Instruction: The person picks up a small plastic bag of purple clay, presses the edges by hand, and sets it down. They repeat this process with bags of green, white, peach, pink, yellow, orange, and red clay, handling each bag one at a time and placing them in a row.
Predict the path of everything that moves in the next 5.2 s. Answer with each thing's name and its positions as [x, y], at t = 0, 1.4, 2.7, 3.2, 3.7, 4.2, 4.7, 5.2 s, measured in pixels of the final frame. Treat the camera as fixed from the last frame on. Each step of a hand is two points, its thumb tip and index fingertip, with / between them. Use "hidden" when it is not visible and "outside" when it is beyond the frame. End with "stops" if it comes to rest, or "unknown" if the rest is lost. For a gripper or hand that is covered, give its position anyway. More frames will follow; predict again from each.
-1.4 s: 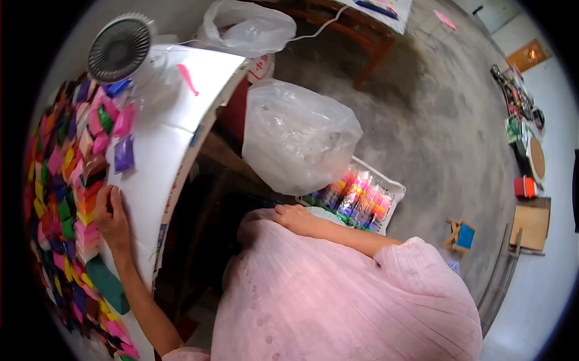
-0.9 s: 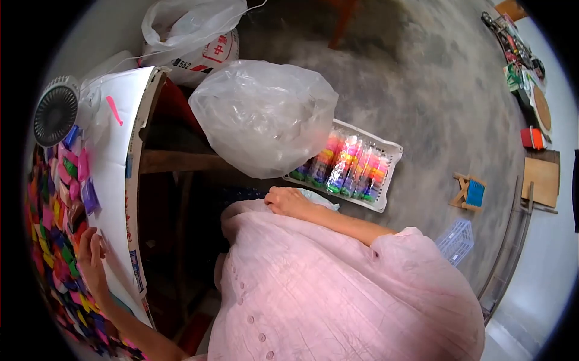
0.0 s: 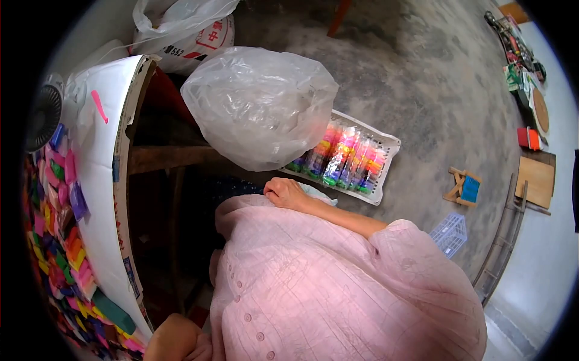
purple clay bag: [78, 200] [78, 200] [78, 200] [80, 205] [81, 215] [85, 214] [87, 210] [80, 215]
right hand: [268, 194]/[268, 193] [266, 194]/[267, 193] [104, 240]/[98, 238] [79, 225]/[65, 218] [79, 240]/[66, 231] [73, 221]/[66, 220] [80, 238]/[73, 219] [68, 246]/[72, 233]

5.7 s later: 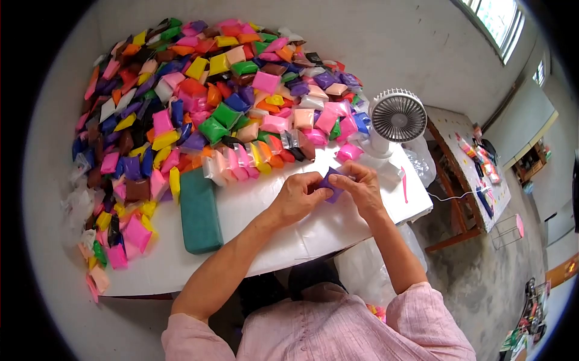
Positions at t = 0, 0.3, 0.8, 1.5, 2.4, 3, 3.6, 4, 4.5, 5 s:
purple clay bag: [332, 183] [333, 184] [331, 176] [330, 176] [340, 185] [342, 184] [344, 173] [327, 141] [319, 142] [313, 141]
left hand: [328, 193]/[329, 190] [327, 191]/[330, 188] [327, 185]/[323, 183] [315, 185]/[323, 164] [324, 195]/[320, 187] [327, 194]/[324, 192] [323, 183]/[324, 179] [318, 185]/[317, 182] stops
right hand: [332, 177]/[335, 179] [328, 176]/[331, 177] [332, 176]/[334, 175] [339, 165]/[342, 153] [341, 204]/[352, 197] [345, 201]/[350, 199] [344, 169]/[342, 181] [322, 144]/[333, 146] [323, 158]/[327, 143] [321, 158]/[321, 141]

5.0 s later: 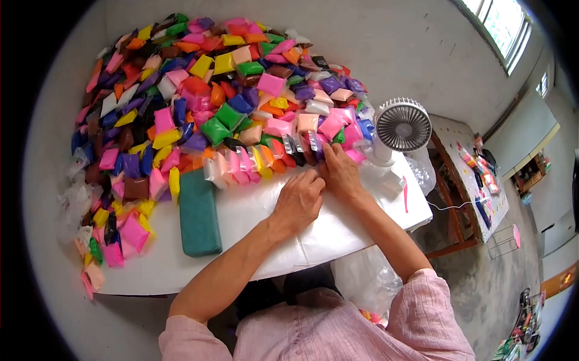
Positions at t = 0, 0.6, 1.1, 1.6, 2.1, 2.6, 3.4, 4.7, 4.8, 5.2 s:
blue clay bag: [241, 104] [241, 104] [233, 103] [237, 83] [331, 159] [330, 178] [329, 198] [337, 191] [338, 192] [339, 199]
left hand: [319, 193]/[319, 189] [320, 194]/[319, 192] [317, 193]/[318, 191] [318, 191]/[318, 189] [329, 187]/[329, 181] [329, 180]/[333, 181] [325, 181]/[326, 194] [329, 195]/[332, 198] [329, 198]/[332, 199] [330, 204]/[332, 205]
right hand: [323, 165]/[325, 148] [306, 127]/[302, 113] [237, 98]/[234, 95] [242, 87]/[236, 70] [336, 170]/[342, 162] [333, 185]/[334, 188] [334, 186]/[336, 199] [337, 189]/[334, 194] stops

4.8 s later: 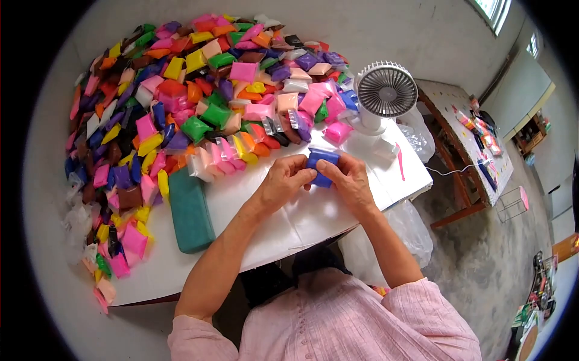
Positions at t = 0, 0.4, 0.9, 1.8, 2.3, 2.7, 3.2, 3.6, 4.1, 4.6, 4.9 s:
blue clay bag: [323, 167] [325, 174] [325, 165] [321, 162] [329, 164] [335, 159] [318, 123] [308, 124] [308, 122] [311, 128] [311, 128]
left hand: [314, 174]/[319, 174] [317, 180]/[320, 181] [316, 169]/[318, 175] [311, 171]/[303, 172] [318, 174]/[310, 176] [317, 175]/[314, 173] [310, 174]/[309, 171] stops
right hand: [319, 162]/[319, 168] [317, 164]/[319, 170] [328, 157]/[324, 164] [329, 179]/[339, 179] [337, 178]/[346, 180] [339, 159]/[335, 168] [317, 131]/[326, 126] [321, 138]/[319, 131] [317, 136]/[319, 131] [327, 141]/[328, 127] [345, 126]/[350, 121]

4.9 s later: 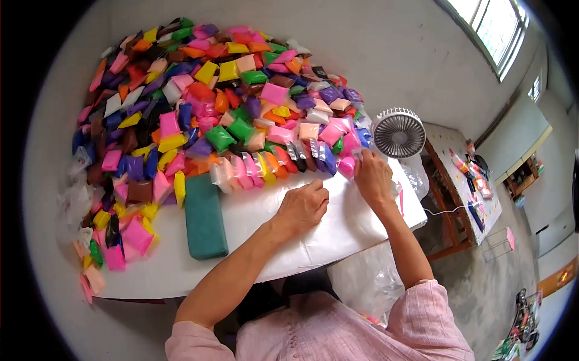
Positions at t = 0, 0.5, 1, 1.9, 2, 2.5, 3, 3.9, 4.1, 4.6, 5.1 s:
blue clay bag: [364, 137] hidden hidden hidden hidden [351, 178] [336, 186] [339, 208] [339, 203] [236, 116] [236, 116]
green clay bag: [337, 145] [337, 145] [337, 145] [337, 145] [337, 145] [337, 145] [337, 145] [343, 122] [348, 118] [342, 158] [337, 184]
bright pink clay bag: [346, 166] [346, 166] [346, 166] [346, 166] [346, 166] [346, 166] [344, 160] hidden hidden hidden [349, 153]
left hand: [326, 203]/[323, 201] [324, 203]/[322, 200] [324, 202]/[322, 200] [324, 201]/[322, 200] [324, 201]/[321, 200] [337, 194]/[329, 182] [331, 197]/[328, 190] [333, 208]/[326, 202] [334, 200]/[327, 202] [324, 170]/[318, 148] [333, 188]/[334, 186]
right hand: [359, 162]/[363, 158] [347, 136]/[350, 136] [351, 131]/[350, 126] [354, 138]/[357, 135] [358, 140]/[360, 137] [370, 179]/[368, 177] [350, 165]/[358, 164] [334, 130]/[341, 128] [333, 127]/[339, 126] [356, 147]/[354, 151] [336, 182]/[335, 183]

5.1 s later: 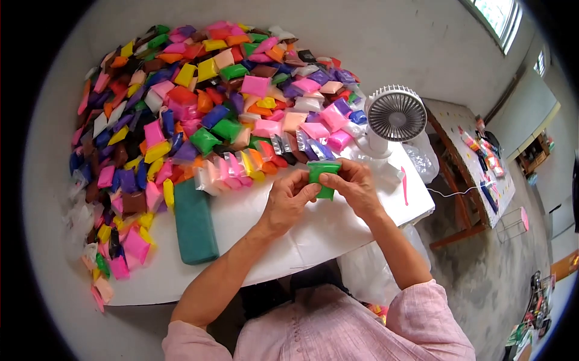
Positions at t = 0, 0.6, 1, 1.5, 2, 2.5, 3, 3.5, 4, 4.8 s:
green clay bag: [324, 178] [328, 184] [331, 186] [326, 187] [329, 190] [321, 178] [332, 183] [328, 183] [324, 183] [333, 180]
left hand: [320, 183]/[321, 180] [321, 195]/[321, 194] [324, 196]/[323, 198] [322, 193]/[322, 195] [324, 198]/[326, 196] [317, 184]/[320, 184] [319, 190]/[318, 192] [319, 196]/[313, 194] stops
right hand: [322, 176]/[323, 176] [321, 189]/[326, 189] [324, 186]/[331, 190] [326, 183]/[333, 190] [329, 184]/[334, 188] [325, 181]/[328, 189] [336, 171]/[330, 184] [332, 170]/[328, 189] [331, 197]/[342, 201] [352, 188]/[348, 198]

